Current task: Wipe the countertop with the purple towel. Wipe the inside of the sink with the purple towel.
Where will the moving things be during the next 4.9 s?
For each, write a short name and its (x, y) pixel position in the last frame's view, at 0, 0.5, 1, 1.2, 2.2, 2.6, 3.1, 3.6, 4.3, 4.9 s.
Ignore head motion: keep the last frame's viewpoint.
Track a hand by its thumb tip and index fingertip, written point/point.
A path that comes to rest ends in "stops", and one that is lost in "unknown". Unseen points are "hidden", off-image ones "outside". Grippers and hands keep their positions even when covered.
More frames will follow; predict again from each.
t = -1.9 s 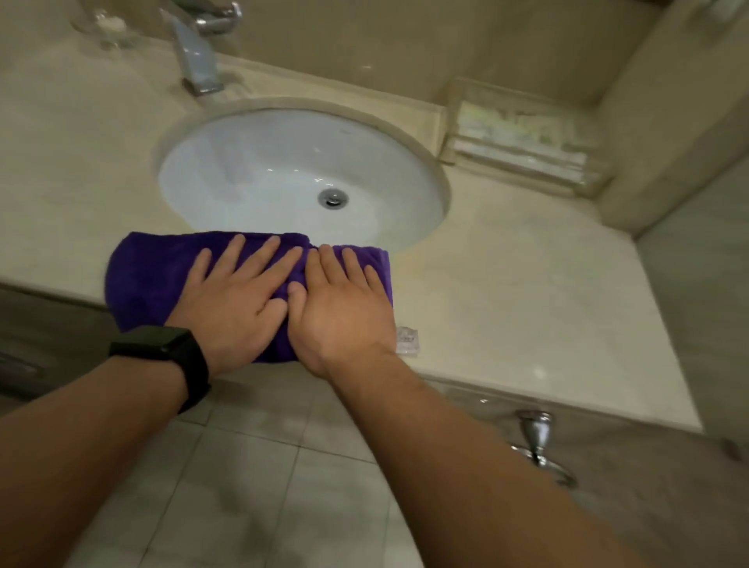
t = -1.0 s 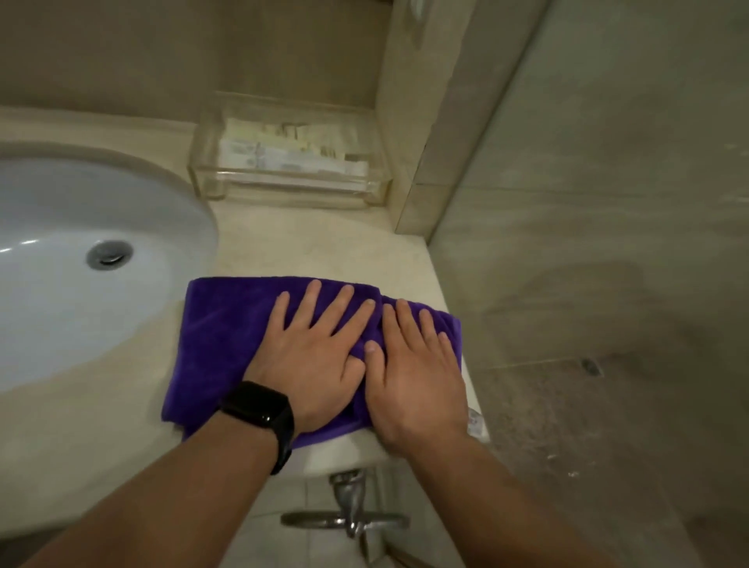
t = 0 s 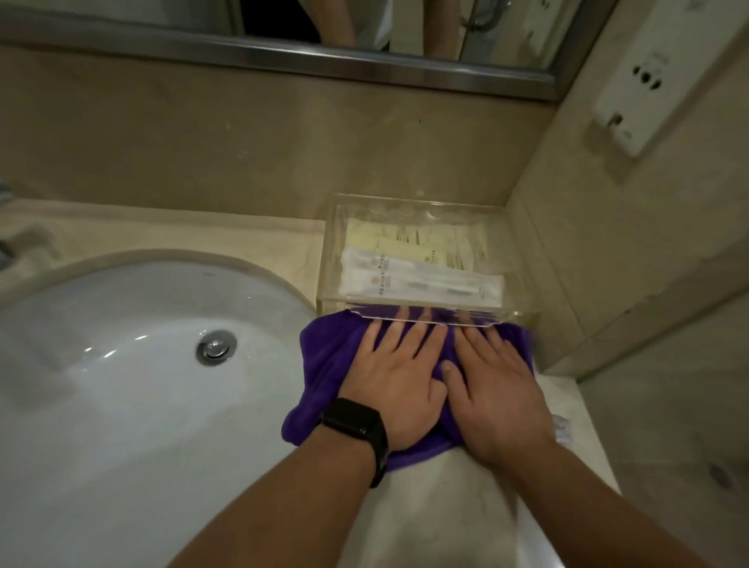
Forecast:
purple towel: (410, 384) (408, 391) (371, 419) (369, 420) (212, 248) (224, 255) (211, 250) (128, 250) (181, 252) (151, 283)
left hand: (441, 367)/(446, 316) (427, 374)/(430, 327) (330, 375)/(335, 350) (330, 366)/(331, 361) (164, 201)/(147, 201) (237, 235)/(242, 230) (225, 234)/(227, 219) (122, 229)/(120, 218) (134, 235)/(136, 207) (119, 274)/(101, 265)
right hand: (450, 362)/(453, 323) (436, 371)/(447, 343) (397, 361)/(393, 342) (389, 360)/(385, 326) (270, 184)/(263, 166) (250, 241)/(278, 234) (233, 227)/(259, 216) (147, 232)/(146, 208) (227, 229)/(245, 214) (188, 261)/(210, 254)

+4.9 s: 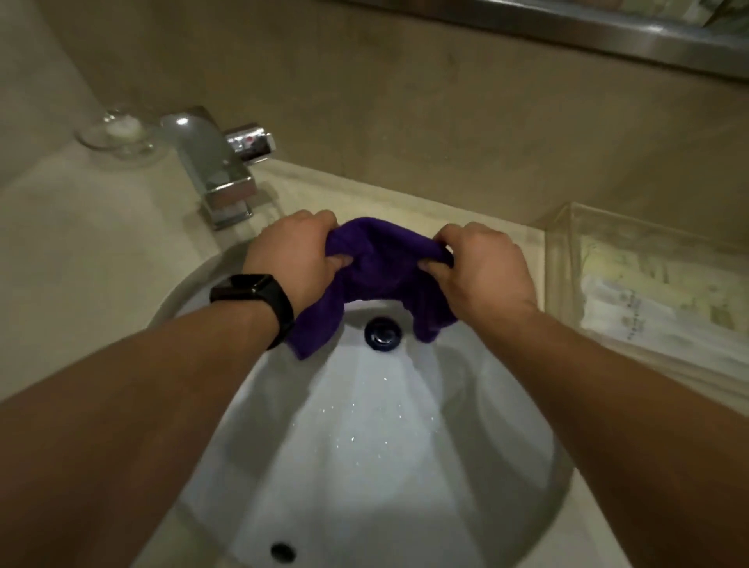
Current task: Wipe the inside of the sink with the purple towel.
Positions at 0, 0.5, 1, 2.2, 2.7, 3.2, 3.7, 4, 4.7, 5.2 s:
purple towel: (377, 267) (359, 455) (350, 433) (386, 399) (375, 441) (368, 498) (366, 524) (381, 491) (448, 422) (440, 416)
left hand: (352, 252)/(335, 238) (359, 401)/(317, 402) (334, 370)/(331, 354) (393, 382)/(376, 340) (376, 439)/(364, 386) (361, 495)/(338, 464) (347, 502)/(332, 489) (375, 473)/(360, 455) (444, 403)/(429, 393) (433, 396)/(417, 390)
right hand: (421, 253)/(437, 248) (415, 370)/(436, 376) (362, 395)/(366, 372) (383, 384)/(408, 347) (371, 459)/(391, 397) (342, 517)/(353, 468) (334, 536)/(354, 506) (366, 503)/(392, 460) (453, 406)/(457, 386) (430, 415)/(453, 387)

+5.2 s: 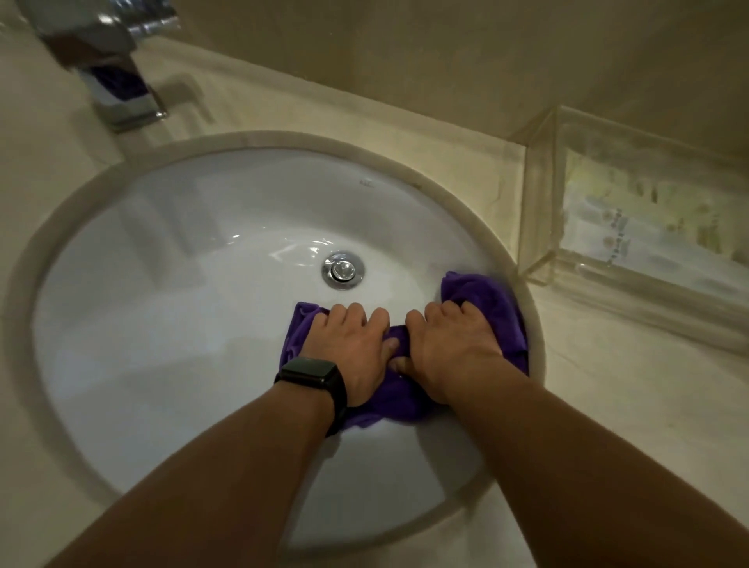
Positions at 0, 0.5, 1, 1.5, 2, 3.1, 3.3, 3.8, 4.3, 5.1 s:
purple towel: (401, 354) (370, 427) (307, 460) (196, 386) (179, 317) (252, 244) (255, 257) (282, 334) (392, 369) (408, 305)
left hand: (394, 333)/(378, 328) (361, 412)/(341, 403) (278, 422)/(262, 404) (173, 364)/(175, 327) (175, 283)/(184, 259) (239, 229)/(241, 219) (250, 269)/(243, 231) (286, 354)/(283, 299) (389, 399)/(389, 338) (404, 316)/(387, 285)
right hand: (391, 352)/(417, 323) (352, 437)/(388, 402) (257, 452)/(303, 427) (166, 389)/(213, 363) (151, 337)/(201, 303) (257, 227)/(264, 215) (242, 262)/(272, 230) (269, 356)/(300, 294) (394, 397)/(420, 328) (414, 298)/(392, 244)

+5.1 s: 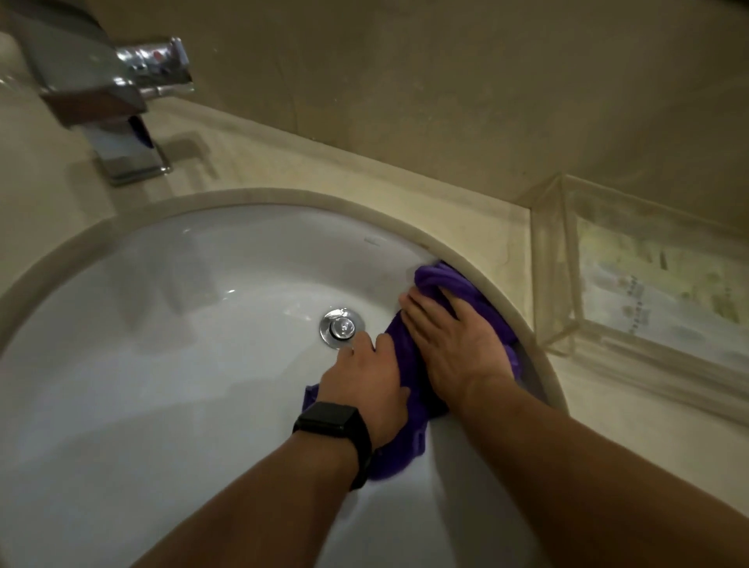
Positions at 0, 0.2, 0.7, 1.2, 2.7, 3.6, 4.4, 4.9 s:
purple towel: (412, 369) (397, 342) (326, 296) (233, 277) (327, 291) (430, 388) (340, 318) (249, 344)
left hand: (409, 381)/(390, 346) (385, 346)/(379, 316) (304, 283)/(312, 265) (211, 243)/(215, 231) (286, 286)/(307, 254) (432, 424)/(423, 364) (325, 299)/(334, 278) (231, 328)/(233, 303)
right hand: (419, 362)/(395, 303) (395, 338)/(368, 292) (338, 292)/(328, 275) (252, 276)/(240, 253) (340, 298)/(328, 267) (444, 430)/(448, 366) (342, 306)/(347, 296) (239, 340)/(246, 302)

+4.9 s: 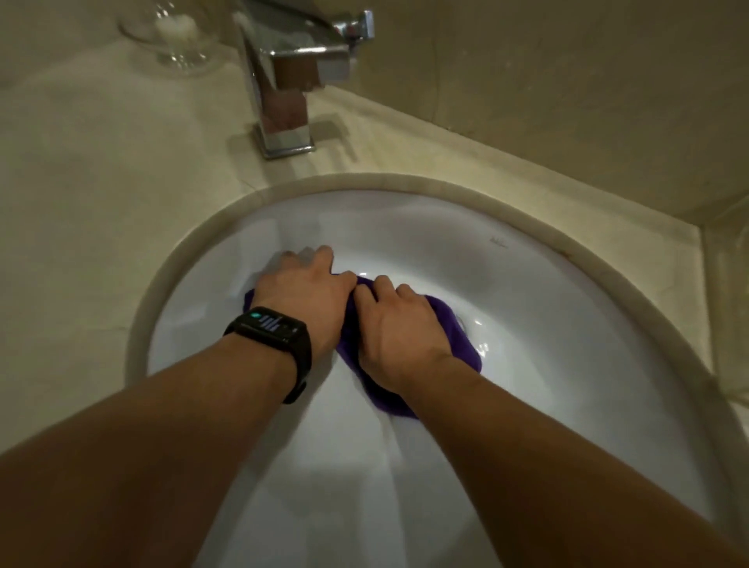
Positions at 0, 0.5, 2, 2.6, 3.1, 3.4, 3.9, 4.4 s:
purple towel: (357, 330) (346, 454) (548, 437) (503, 376) (434, 320) (360, 333) (322, 427) (423, 554)
left hand: (345, 311)/(347, 287) (325, 424)/(331, 398) (548, 376)/(541, 376) (482, 342)/(496, 316) (414, 298)/(419, 278) (345, 298)/(344, 283) (312, 387)/(307, 372) (408, 518)/(394, 486)
right hand: (349, 325)/(357, 288) (332, 435)/(332, 386) (541, 402)/(551, 370) (509, 355)/(522, 340) (441, 306)/(449, 296) (361, 327)/(368, 294) (319, 420)/(334, 386) (393, 546)/(412, 475)

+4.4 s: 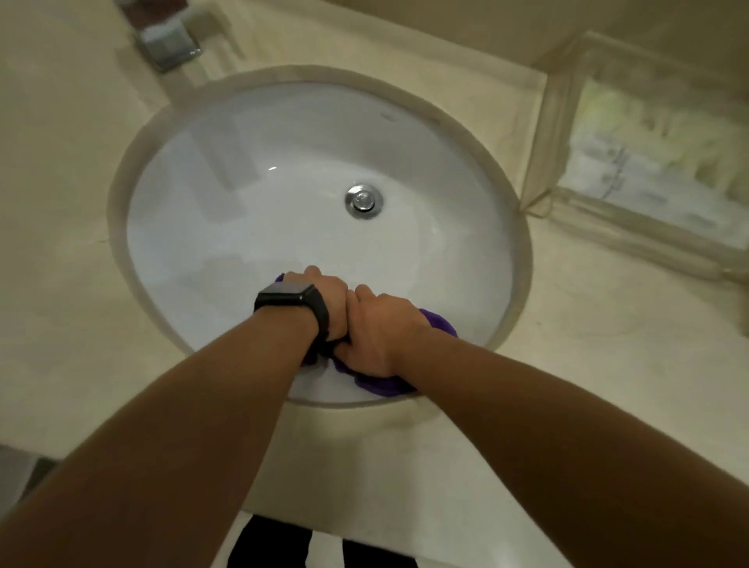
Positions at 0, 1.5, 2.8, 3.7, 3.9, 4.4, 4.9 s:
purple towel: (351, 342) (276, 217) (369, 359) (385, 190) (316, 168) (216, 232) (231, 331)
left hand: (337, 325)/(333, 313) (254, 207)/(249, 174) (377, 327)/(373, 311) (355, 185)/(357, 153) (285, 169)/(287, 130) (214, 170)/(203, 163) (209, 268)/(189, 263)
right hand: (328, 339)/(341, 303) (272, 223)/(276, 192) (362, 350)/(372, 329) (371, 177)/(365, 157) (316, 158)/(314, 137) (214, 216)/(216, 189) (191, 299)/(199, 289)

